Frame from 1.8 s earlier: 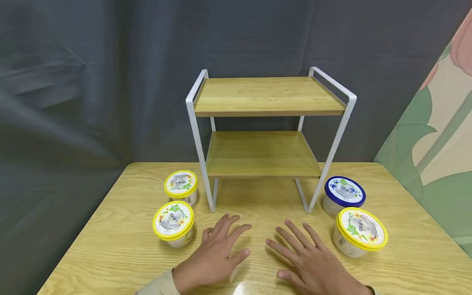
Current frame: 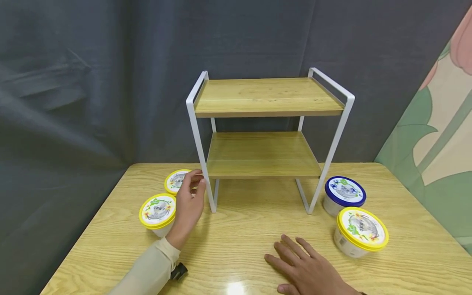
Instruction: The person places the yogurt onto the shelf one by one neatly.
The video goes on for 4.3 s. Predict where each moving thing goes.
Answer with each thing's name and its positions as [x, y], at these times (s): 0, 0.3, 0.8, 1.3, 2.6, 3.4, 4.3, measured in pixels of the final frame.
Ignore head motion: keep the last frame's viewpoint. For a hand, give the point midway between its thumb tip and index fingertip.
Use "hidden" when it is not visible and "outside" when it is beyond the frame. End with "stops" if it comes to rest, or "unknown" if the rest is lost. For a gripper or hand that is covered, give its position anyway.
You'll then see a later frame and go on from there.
yellow-lidded yogurt tub: [361, 233] [361, 233] [361, 233] [361, 233] [344, 232] [297, 225] [291, 222]
right hand: [275, 272] [275, 271] [297, 238] [342, 222] [346, 228] [298, 219] [295, 217]

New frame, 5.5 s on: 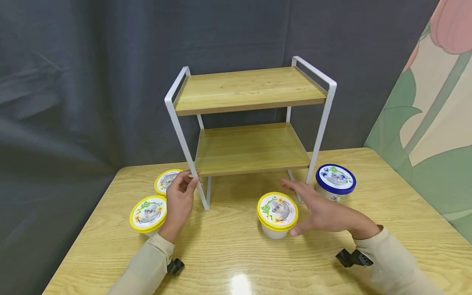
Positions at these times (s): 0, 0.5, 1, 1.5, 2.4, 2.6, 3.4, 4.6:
right hand: [288, 206] [287, 207] [281, 210] [276, 210] [278, 205] [279, 205] [278, 205] [280, 198]

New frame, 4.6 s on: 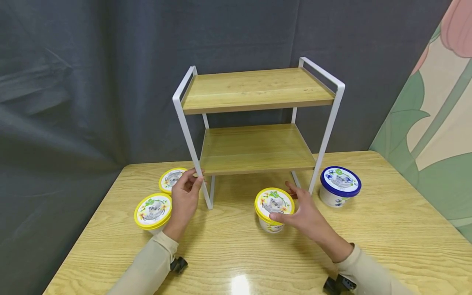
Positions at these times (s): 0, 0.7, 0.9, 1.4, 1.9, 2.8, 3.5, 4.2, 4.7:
yellow-lidded yogurt tub: [274, 210] [274, 210] [273, 210] [273, 209] [273, 209] [280, 198] [284, 161] [284, 155] [283, 150]
right hand: [284, 199] [284, 205] [283, 206] [282, 205] [284, 206] [291, 194] [297, 157] [299, 147] [298, 141]

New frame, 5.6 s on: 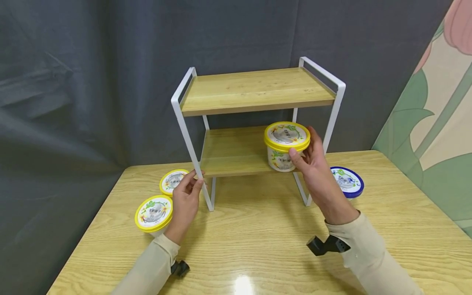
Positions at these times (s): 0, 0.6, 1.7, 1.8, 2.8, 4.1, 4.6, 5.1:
blue-lidded yogurt tub: [347, 184] [347, 184] [347, 184] [347, 184] [340, 188] [343, 202] [335, 213] [315, 220]
right hand: [305, 136] [306, 146] [355, 145] [354, 148] [341, 178] [344, 193] [335, 204] [314, 214]

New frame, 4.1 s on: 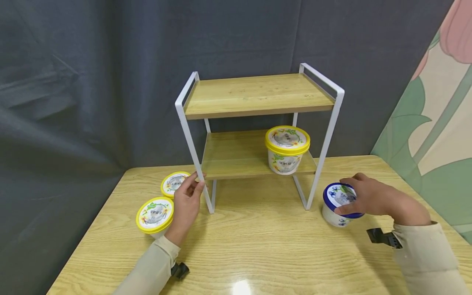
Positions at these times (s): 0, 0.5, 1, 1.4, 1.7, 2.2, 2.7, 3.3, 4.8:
blue-lidded yogurt tub: [342, 205] [334, 216] [314, 222] [301, 222] [296, 222] [295, 221] [294, 221] [286, 218] [279, 213]
right hand: [343, 197] [334, 208] [313, 217] [300, 216] [295, 217] [298, 218] [296, 216] [289, 209] [286, 212]

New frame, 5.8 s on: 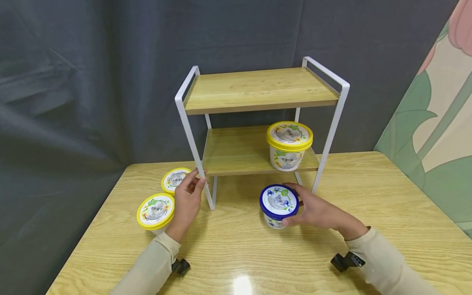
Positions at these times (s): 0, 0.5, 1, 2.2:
blue-lidded yogurt tub: [279, 206] [277, 206] [277, 199] [312, 67]
right hand: [287, 203] [287, 202] [287, 193] [333, 50]

